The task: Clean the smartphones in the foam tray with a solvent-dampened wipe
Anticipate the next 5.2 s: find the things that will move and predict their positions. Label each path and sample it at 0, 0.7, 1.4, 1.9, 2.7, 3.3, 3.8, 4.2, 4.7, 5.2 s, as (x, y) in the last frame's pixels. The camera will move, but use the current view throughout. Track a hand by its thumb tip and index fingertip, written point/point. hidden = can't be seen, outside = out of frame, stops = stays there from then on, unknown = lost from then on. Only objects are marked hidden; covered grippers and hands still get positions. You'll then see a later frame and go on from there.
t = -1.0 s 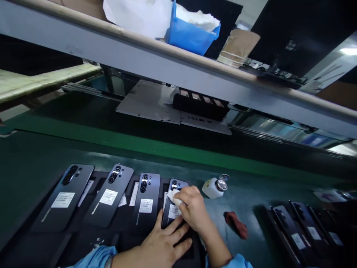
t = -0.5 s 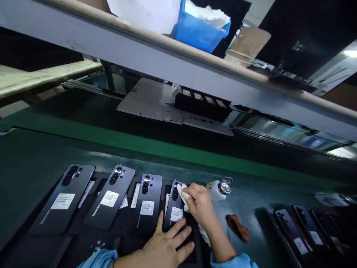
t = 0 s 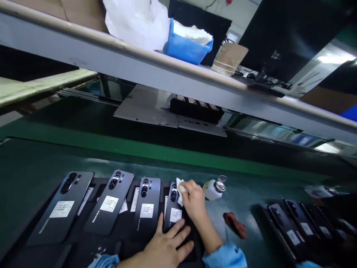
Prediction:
white cleaning wipe: (181, 190) (220, 214) (222, 238) stops
white cleaning wipe: (205, 233) (205, 233) (205, 233) (210, 228) outside outside outside outside outside outside
left hand: (183, 260)/(198, 244) outside/(195, 246) outside/(192, 254) outside/(191, 259) outside outside outside outside outside outside/(159, 267)
right hand: (183, 191)/(177, 188) (224, 215)/(217, 209) (240, 228)/(233, 222) (216, 230)/(210, 225) outside outside outside/(175, 266) outside/(168, 263) outside/(173, 262) outside

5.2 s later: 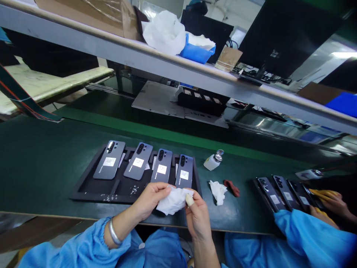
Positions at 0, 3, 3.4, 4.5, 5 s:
white cleaning wipe: (174, 201) hidden (167, 192) (225, 159) (219, 155)
left hand: (172, 189)/(176, 188) (162, 185)/(162, 178) (159, 188)/(162, 176) unknown

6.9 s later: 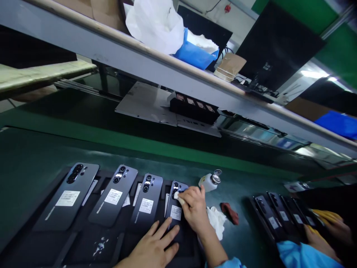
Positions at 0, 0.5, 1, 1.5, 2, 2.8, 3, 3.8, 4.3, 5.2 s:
white cleaning wipe: (177, 195) (181, 188) (178, 195) (177, 181) (174, 180) (174, 191) (148, 186) (149, 182) (150, 173) (141, 169)
left hand: (163, 262)/(181, 246) (164, 256)/(182, 248) (165, 258)/(181, 247) (162, 264)/(181, 247) outside/(181, 247) outside/(161, 240) outside/(157, 235) (139, 258)/(158, 234) (139, 259)/(158, 234) outside/(153, 235)
right hand: (183, 198)/(177, 196) (183, 190)/(179, 189) (182, 195)/(179, 194) (182, 184)/(176, 181) (178, 183)/(174, 181) (175, 191)/(172, 191) (153, 189)/(149, 188) (152, 182)/(147, 184) (154, 176)/(149, 175) (141, 171)/(138, 172)

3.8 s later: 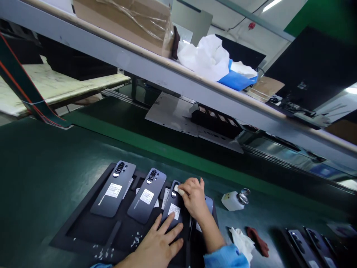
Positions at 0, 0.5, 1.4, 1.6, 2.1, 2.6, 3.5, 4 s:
white cleaning wipe: (178, 188) (179, 180) (172, 174) (144, 178) (144, 172) (148, 168) (153, 175) (107, 172)
left hand: (169, 261)/(187, 242) (170, 262)/(187, 242) outside/(184, 242) (158, 243)/(164, 221) (155, 239)/(160, 218) (154, 239)/(160, 218) (160, 240)/(161, 217) (125, 224)/(136, 202)
right hand: (181, 189)/(177, 190) (182, 184)/(178, 181) (172, 177)/(169, 177) (150, 178)/(146, 179) (147, 175)/(144, 176) (150, 173)/(147, 171) (153, 175)/(151, 176) (113, 172)/(110, 175)

